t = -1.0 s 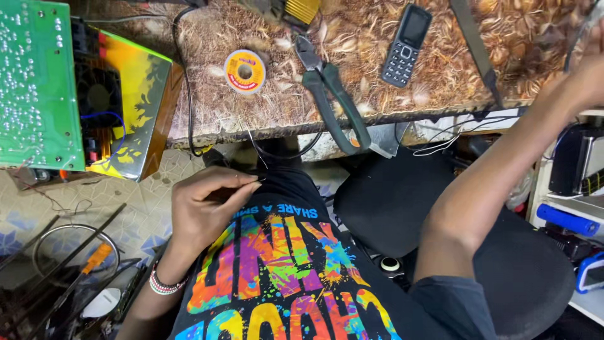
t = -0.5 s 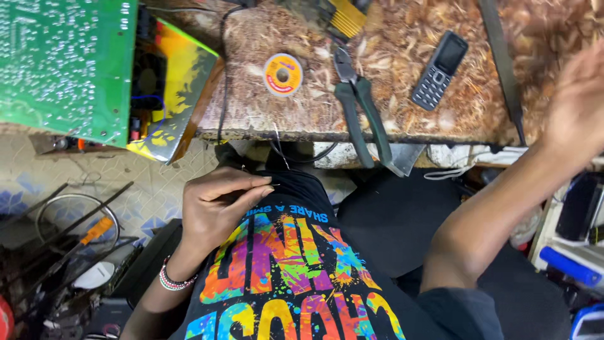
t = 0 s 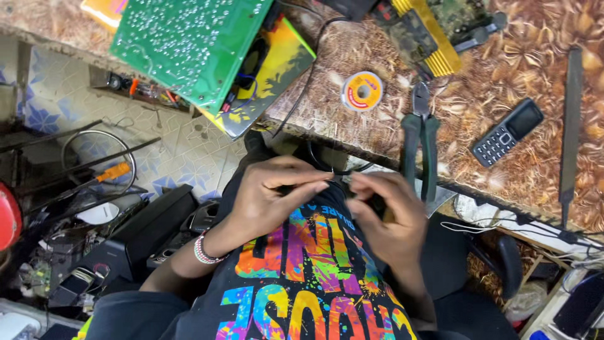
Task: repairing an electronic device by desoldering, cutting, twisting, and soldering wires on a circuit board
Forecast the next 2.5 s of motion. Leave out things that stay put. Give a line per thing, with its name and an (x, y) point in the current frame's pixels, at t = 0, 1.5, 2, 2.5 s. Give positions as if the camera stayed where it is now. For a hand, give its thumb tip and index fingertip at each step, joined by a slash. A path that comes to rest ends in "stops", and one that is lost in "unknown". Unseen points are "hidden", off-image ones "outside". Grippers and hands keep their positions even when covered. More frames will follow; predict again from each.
short thin wire piece: (338, 176) (179, 164) (171, 147) (159, 121)
left hand: (322, 185)/(328, 172) (179, 171)/(177, 167) (132, 114)/(132, 114) (152, 126)/(144, 117)
right hand: (352, 194)/(362, 177) outside unknown

